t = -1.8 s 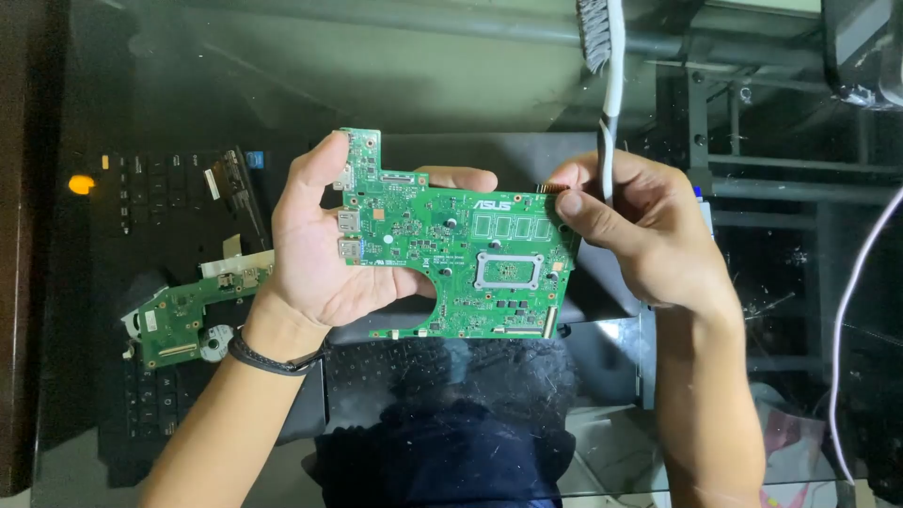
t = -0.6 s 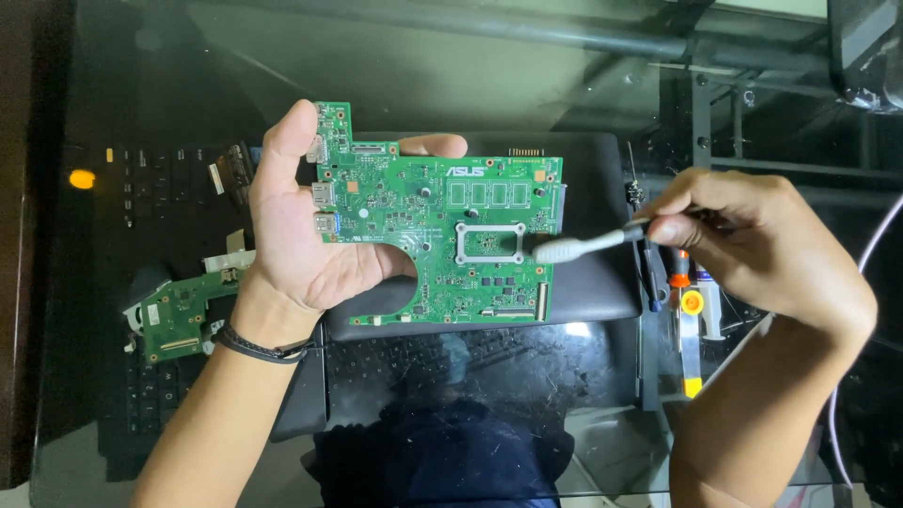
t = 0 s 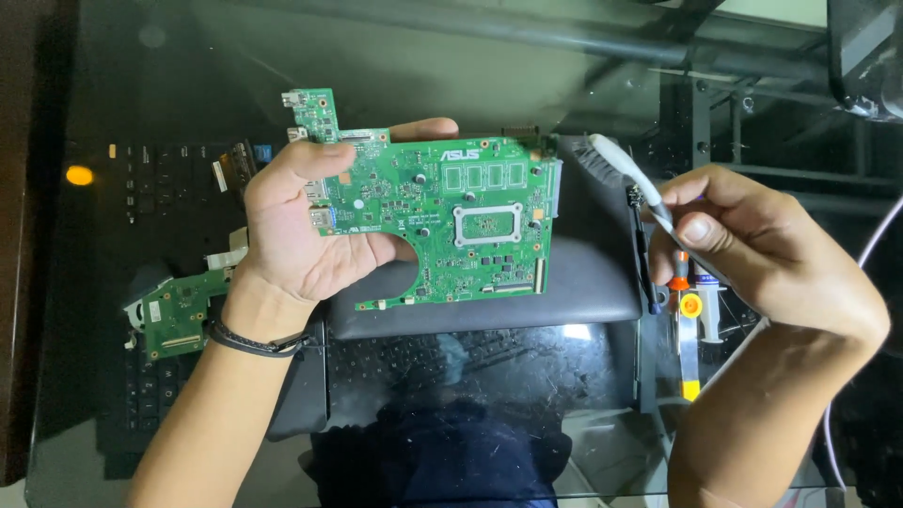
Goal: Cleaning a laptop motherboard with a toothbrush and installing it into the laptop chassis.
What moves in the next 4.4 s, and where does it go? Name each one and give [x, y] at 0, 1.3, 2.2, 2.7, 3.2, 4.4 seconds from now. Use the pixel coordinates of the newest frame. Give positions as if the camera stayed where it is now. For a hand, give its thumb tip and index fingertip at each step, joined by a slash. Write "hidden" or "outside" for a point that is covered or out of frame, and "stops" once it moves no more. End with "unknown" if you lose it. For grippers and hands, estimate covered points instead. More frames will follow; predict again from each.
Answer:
green ASUS laptop motherboard: [435, 212] [456, 250] [450, 247] [440, 247] [436, 239] [430, 225]
white and black toothbrush: [660, 212] [632, 155] [602, 137] [620, 141] [617, 136] [671, 150]
left hand: [347, 154]/[448, 133] [398, 180]/[474, 198] [399, 185]/[475, 200] [384, 185]/[460, 198] [373, 177]/[458, 188] [362, 160]/[444, 162]
right hand: [686, 232]/[649, 222] [659, 173]/[607, 191] [634, 156]/[581, 176] [649, 112]/[610, 140] [619, 150]/[590, 176] [679, 117]/[649, 143]

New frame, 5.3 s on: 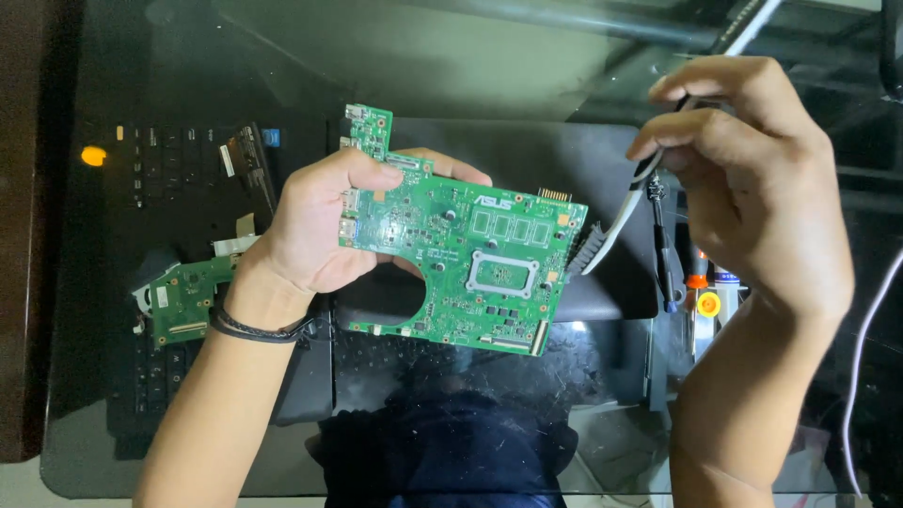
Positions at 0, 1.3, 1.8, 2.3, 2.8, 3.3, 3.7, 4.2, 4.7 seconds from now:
green ASUS laptop motherboard: [454, 240] [465, 222] [525, 272] [471, 241] [465, 237] [477, 248] [474, 238] [514, 220] [558, 231]
white and black toothbrush: [677, 116] [675, 145] [707, 144] [680, 121] [619, 167] [586, 161] [704, 110] [714, 127] [648, 267]
left hand: [394, 175]/[480, 188] [374, 134]/[473, 144] [450, 202]/[497, 242] [455, 215]/[494, 188] [459, 189]/[483, 178] [476, 200]/[479, 205] [465, 197]/[487, 174] [490, 241]/[518, 194] [452, 223]/[536, 231]
right hand: [698, 137]/[638, 155] [592, 193]/[588, 209] [591, 172]/[594, 198] [662, 146]/[636, 126] [650, 174]/[624, 181] [610, 167]/[595, 171] [717, 119]/[684, 135] [728, 143]/[669, 156] [658, 296]/[644, 263]

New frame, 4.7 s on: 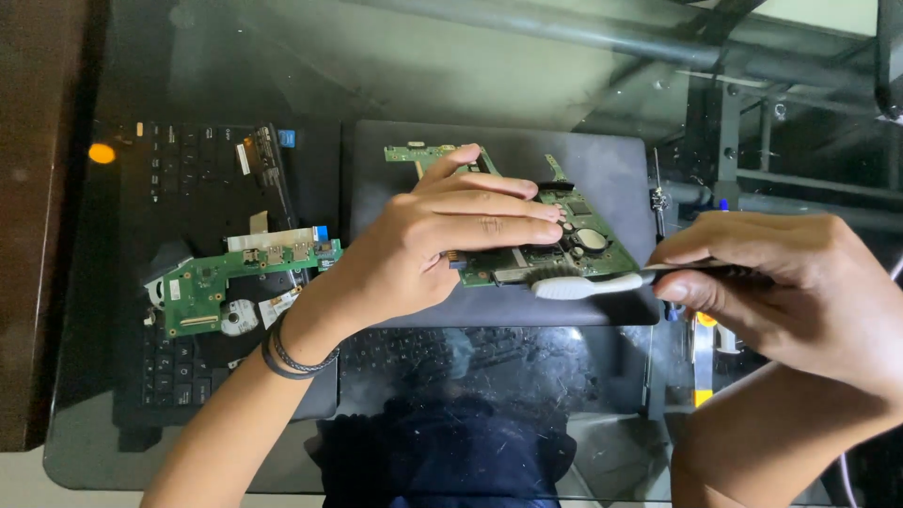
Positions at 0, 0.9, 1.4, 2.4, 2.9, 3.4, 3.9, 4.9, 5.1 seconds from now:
green ASUS laptop motherboard: [571, 237] [562, 233] [572, 242] [573, 228] [562, 220] [573, 242] [529, 223] [530, 218] [523, 217]
white and black toothbrush: [657, 274] [668, 298] [623, 292] [626, 297] [729, 220] [647, 161] [637, 134] [658, 128] [634, 136]
left hand: [468, 226]/[551, 236] [455, 228]/[543, 228] [458, 238]/[554, 237] [475, 217]/[556, 229] [446, 225]/[537, 218] [467, 229]/[553, 237] [505, 340]/[527, 163] [498, 260]/[491, 192] [500, 274]/[480, 202]
right hand: [667, 302]/[653, 271] [679, 325]/[671, 290] [636, 313]/[636, 288] [636, 316]/[637, 297] [729, 247]/[724, 238] [646, 201]/[610, 175] [607, 191]/[594, 149] [632, 161]/[621, 137] [615, 170]/[601, 148]

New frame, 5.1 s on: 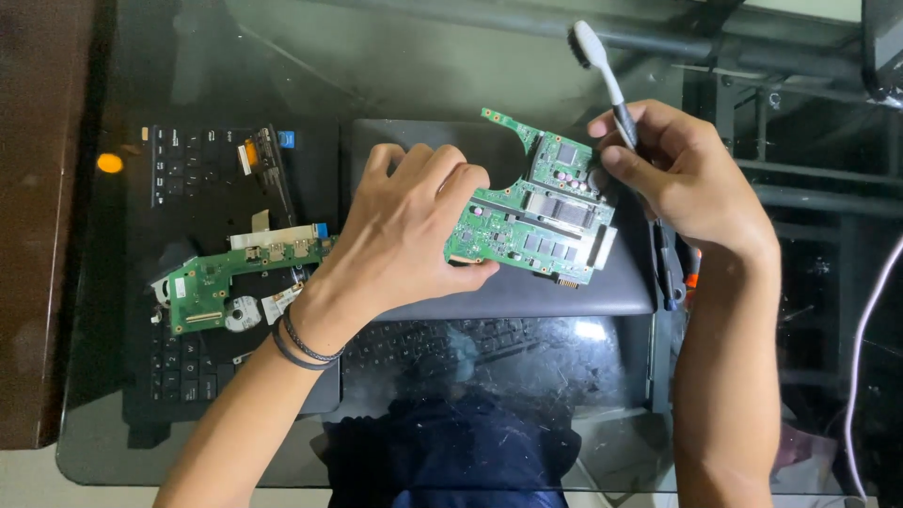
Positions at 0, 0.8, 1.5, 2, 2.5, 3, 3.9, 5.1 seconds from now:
green ASUS laptop motherboard: [516, 205] [509, 191] [496, 165] [498, 174] [491, 170] [496, 172] [496, 179] [505, 189]
white and black toothbrush: [624, 121] [642, 164] [588, 202] [633, 205] [584, 205] [638, 181] [686, 130] [564, 136]
left hand: [496, 263]/[474, 190] [497, 245]/[472, 182] [488, 227]/[459, 164] [493, 235]/[463, 170] [492, 237]/[460, 173] [491, 235]/[462, 166] [487, 236]/[458, 172] [498, 247]/[475, 191]
right hand: [606, 156]/[592, 135] [653, 187]/[637, 138] [597, 219]/[599, 193] [645, 224]/[637, 199] [595, 221]/[593, 191] [648, 199]/[644, 169] [693, 149]/[710, 131] [586, 143]/[585, 133]

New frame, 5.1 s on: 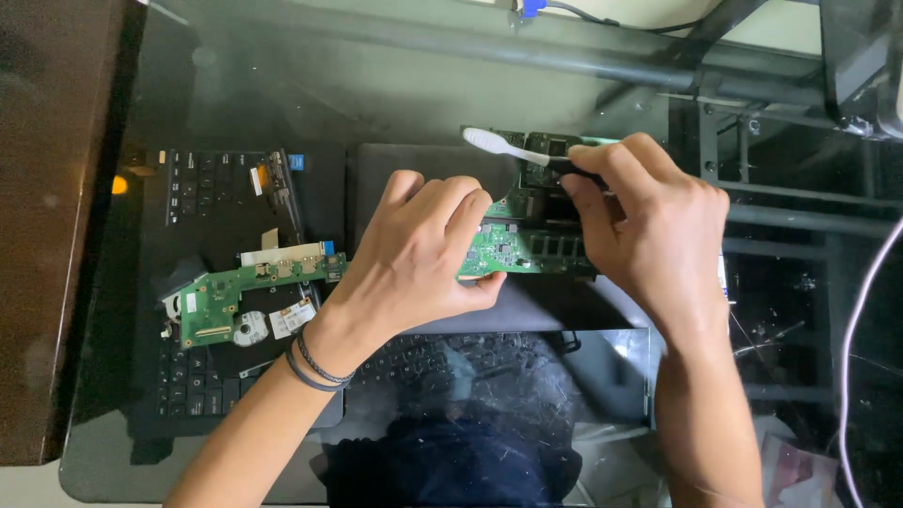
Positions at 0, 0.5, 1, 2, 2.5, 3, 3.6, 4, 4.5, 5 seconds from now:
green ASUS laptop motherboard: [505, 212] [499, 201] [501, 195] [494, 187] [503, 196] [497, 193] [502, 201] [499, 198] [495, 190] [481, 181]
white and black toothbrush: [559, 164] [655, 143] [612, 177] [684, 141] [651, 128] [635, 181] [622, 186] [656, 168] [663, 169] [669, 180]
left hand: [499, 265]/[477, 213] [491, 258]/[464, 205] [491, 256]/[463, 195] [485, 250]/[459, 185] [498, 256]/[475, 190] [492, 249]/[469, 189] [499, 254]/[475, 198] [493, 248]/[471, 192] [487, 248]/[466, 188] [478, 236]/[453, 177]
right hand: [578, 169]/[578, 160] [672, 153]/[671, 149] [621, 188]/[625, 173] [661, 165]/[682, 146] [611, 161]/[618, 158] [651, 182]/[644, 167] [630, 194]/[625, 174] [658, 172]/[664, 162] [670, 174]/[676, 161] [690, 175]/[680, 170]

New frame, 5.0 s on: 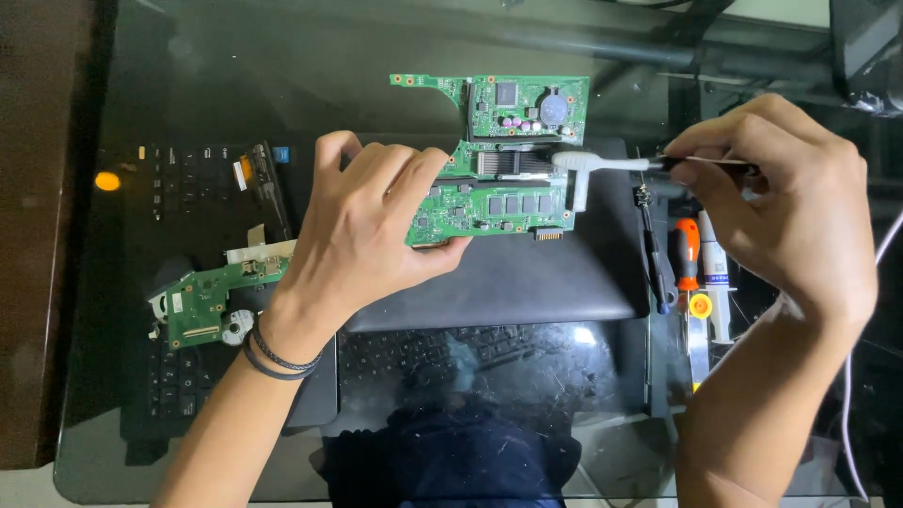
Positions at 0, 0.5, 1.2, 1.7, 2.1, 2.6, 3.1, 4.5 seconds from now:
white and black toothbrush: [663, 165] [605, 185] [677, 171] [600, 182] [633, 182] [613, 194] [579, 195] [644, 173]
left hand: [465, 230]/[434, 169] [476, 237]/[442, 175] [458, 230]/[426, 169] [472, 238]/[442, 177] [473, 244]/[443, 180] [470, 251]/[430, 185] [469, 254]/[430, 193] [468, 223]/[437, 175]
right hand: [686, 160]/[675, 155] [617, 182]/[612, 172] [696, 165]/[693, 166] [615, 170]/[609, 175] [648, 170]/[643, 169] [624, 184]/[626, 177] [591, 188]/[585, 181] [659, 169]/[651, 163]

